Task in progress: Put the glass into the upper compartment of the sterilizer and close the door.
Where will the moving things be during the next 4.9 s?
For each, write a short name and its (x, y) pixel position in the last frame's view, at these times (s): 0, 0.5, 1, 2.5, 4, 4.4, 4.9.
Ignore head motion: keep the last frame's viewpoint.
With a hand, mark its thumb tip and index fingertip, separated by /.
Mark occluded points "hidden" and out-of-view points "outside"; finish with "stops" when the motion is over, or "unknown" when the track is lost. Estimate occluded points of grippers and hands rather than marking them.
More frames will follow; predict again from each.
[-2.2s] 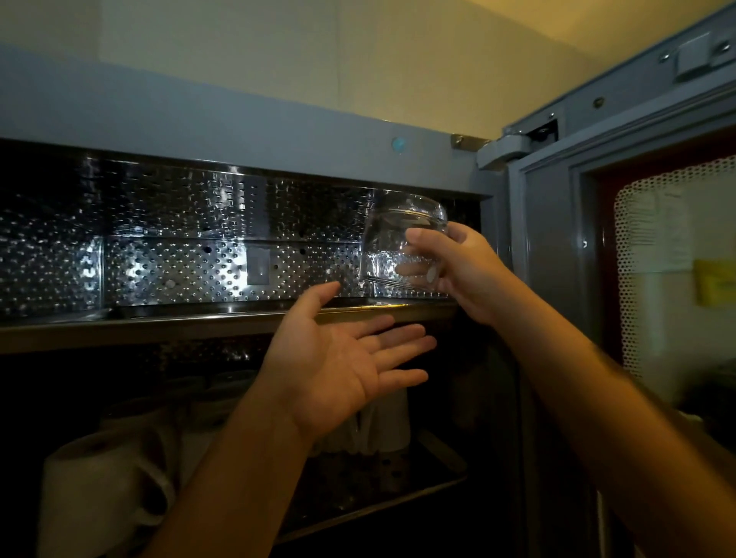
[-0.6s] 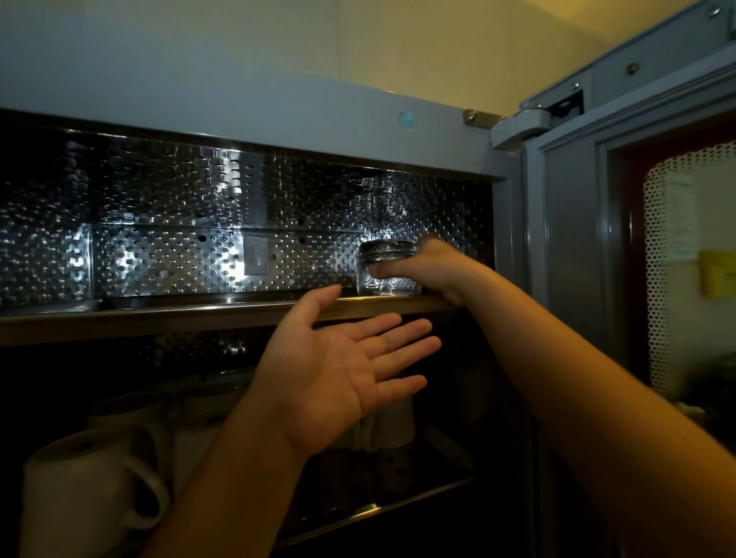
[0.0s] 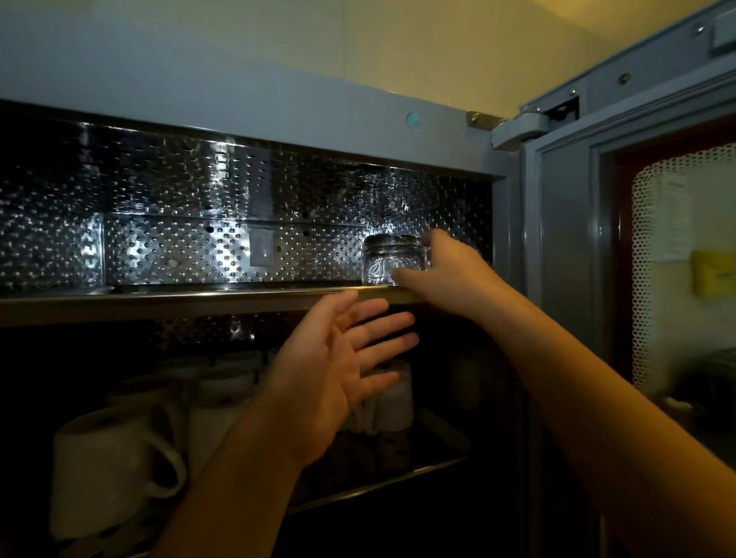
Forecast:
grey and red sterilizer door with glass window: (653, 305) (653, 305) (653, 305) (653, 305) outside hidden hidden
left hand: (360, 295)/(397, 301) (375, 418)/(357, 363) (410, 529)/(382, 466) unknown
right hand: (390, 266)/(417, 240) (393, 384)/(398, 326) (433, 528)/(434, 456) unknown

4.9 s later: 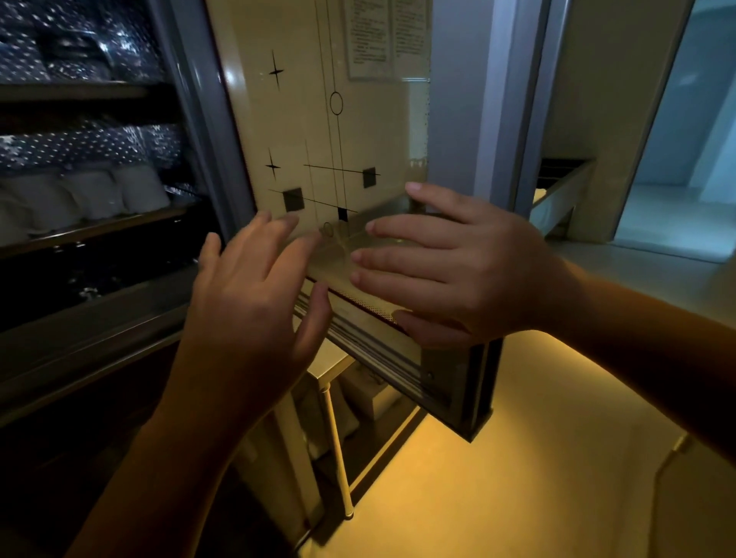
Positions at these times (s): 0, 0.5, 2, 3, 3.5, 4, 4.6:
grey and red sterilizer door with glass window: (362, 161) (323, 177) outside outside outside outside outside
left hand: (322, 283)/(309, 237) (202, 331)/(192, 281) outside outside outside outside outside
right hand: (375, 290)/(357, 255) (230, 366)/(235, 325) outside outside outside outside outside

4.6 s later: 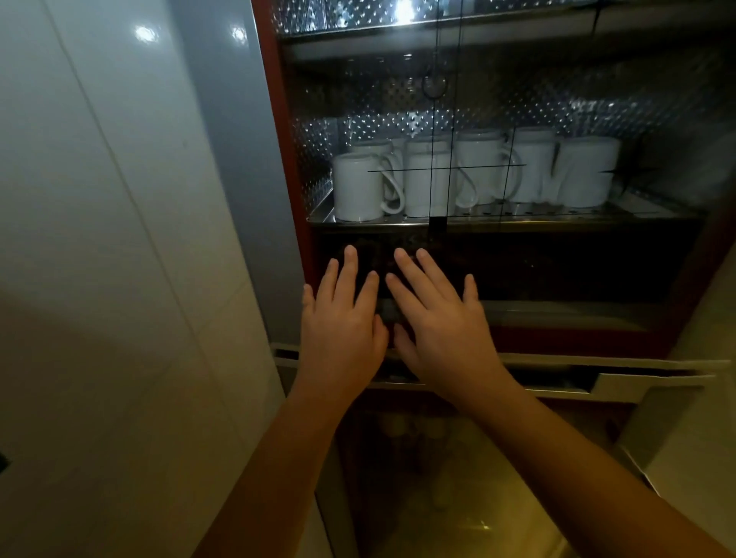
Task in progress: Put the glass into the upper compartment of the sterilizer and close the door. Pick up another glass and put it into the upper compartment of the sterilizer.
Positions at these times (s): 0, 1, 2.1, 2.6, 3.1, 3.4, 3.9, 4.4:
grey and red sterilizer door with glass window: (477, 155) (475, 181) (475, 181) hidden hidden hidden hidden hidden
left hand: (374, 319)/(370, 279) (550, 422)/(553, 369) unknown
right hand: (397, 331)/(395, 277) (590, 437)/(612, 381) unknown

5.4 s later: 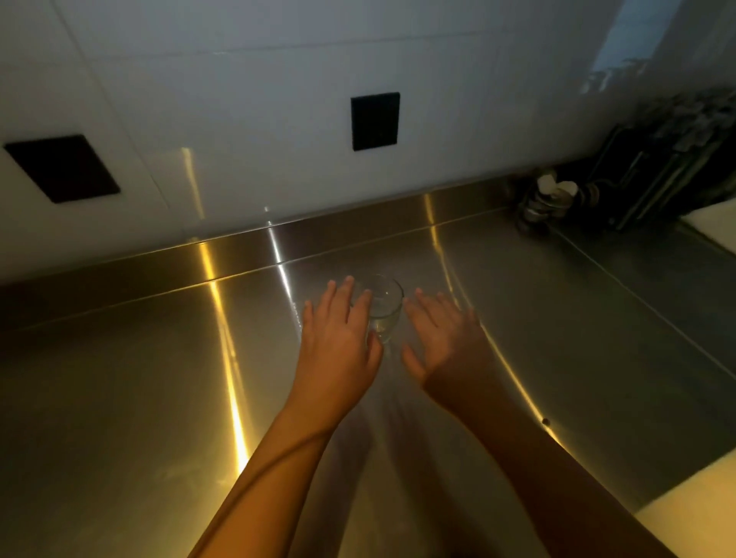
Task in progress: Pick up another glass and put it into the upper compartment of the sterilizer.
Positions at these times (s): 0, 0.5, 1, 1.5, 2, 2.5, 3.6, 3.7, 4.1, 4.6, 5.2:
clear drinking glass: (381, 306) (381, 306) (371, 308) (370, 308) (385, 301) (399, 284) (385, 287) (388, 287) (394, 288) (400, 295) (356, 340)
left hand: (374, 330)/(365, 285) (360, 318)/(344, 273) (356, 331)/(343, 290) (358, 319)/(343, 278) (367, 315)/(349, 284) (360, 304)/(376, 307) (353, 293)/(395, 299) (354, 294)/(399, 300) (365, 300)/(407, 311) (368, 301)/(416, 304) (321, 370)/(382, 356)
right hand: (404, 347)/(408, 317) (369, 318)/(379, 272) (357, 320)/(356, 272) (354, 320)/(351, 273) (373, 320)/(375, 264) (388, 308)/(392, 240) (388, 334)/(407, 236) (391, 336)/(402, 247) (401, 341)/(401, 261) (414, 353)/(407, 268) (393, 417)/(359, 313)

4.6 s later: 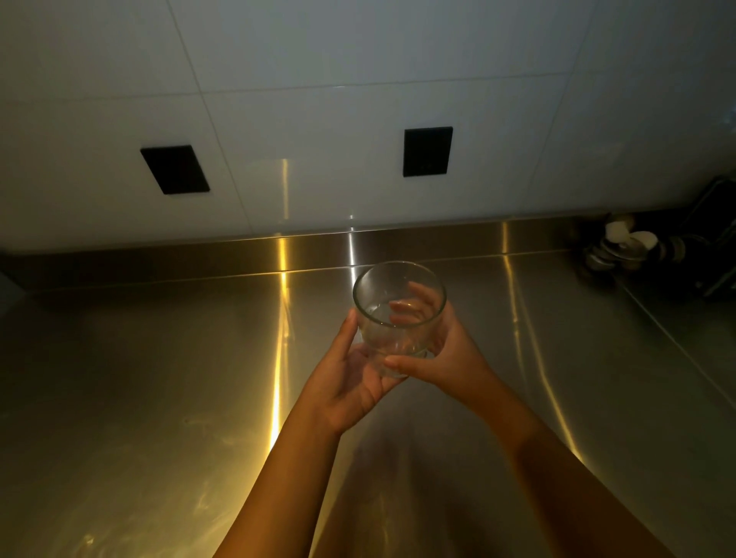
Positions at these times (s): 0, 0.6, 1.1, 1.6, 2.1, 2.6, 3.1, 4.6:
clear drinking glass: (399, 313) (345, 347) (69, 528) hidden hidden hidden hidden outside
left hand: (359, 311)/(408, 323) (299, 358)/(358, 360) outside/(124, 532) unknown
right hand: (385, 364)/(403, 288) (348, 414)/(344, 318) outside/(55, 483) unknown

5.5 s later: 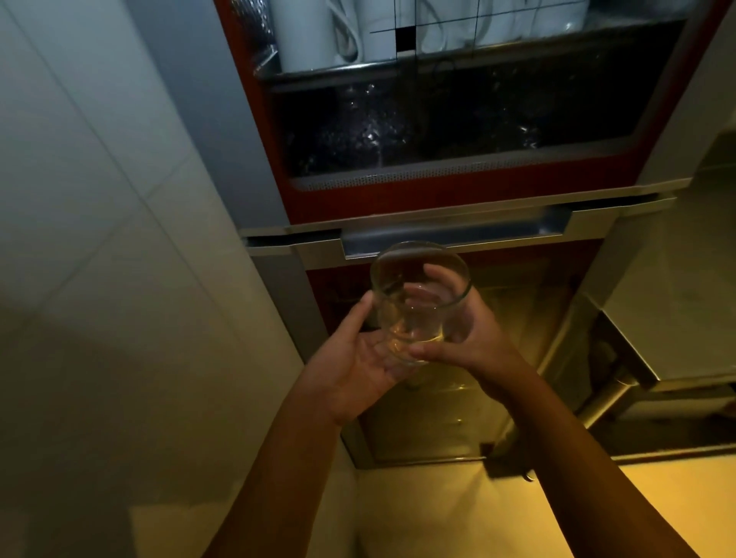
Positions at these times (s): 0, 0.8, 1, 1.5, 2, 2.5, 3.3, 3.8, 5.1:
clear drinking glass: (419, 300) (412, 291) (412, 290) (397, 303) (393, 307) (393, 306) (395, 305) (382, 302) (354, 257)
left hand: (372, 298)/(418, 315) (358, 286)/(405, 318) (350, 290)/(405, 310) (385, 323)/(413, 317) (382, 347)/(421, 329) (373, 337)/(413, 331) (337, 297)/(409, 305) (352, 304)/(398, 300) (315, 252)/(382, 251)
right hand: (409, 354)/(420, 271) (396, 356)/(416, 262) (402, 347)/(417, 255) (395, 359)/(405, 255) (424, 347)/(421, 272) (433, 325)/(426, 266) (408, 303)/(413, 219) (368, 317)/(380, 224) (371, 273)/(360, 212)

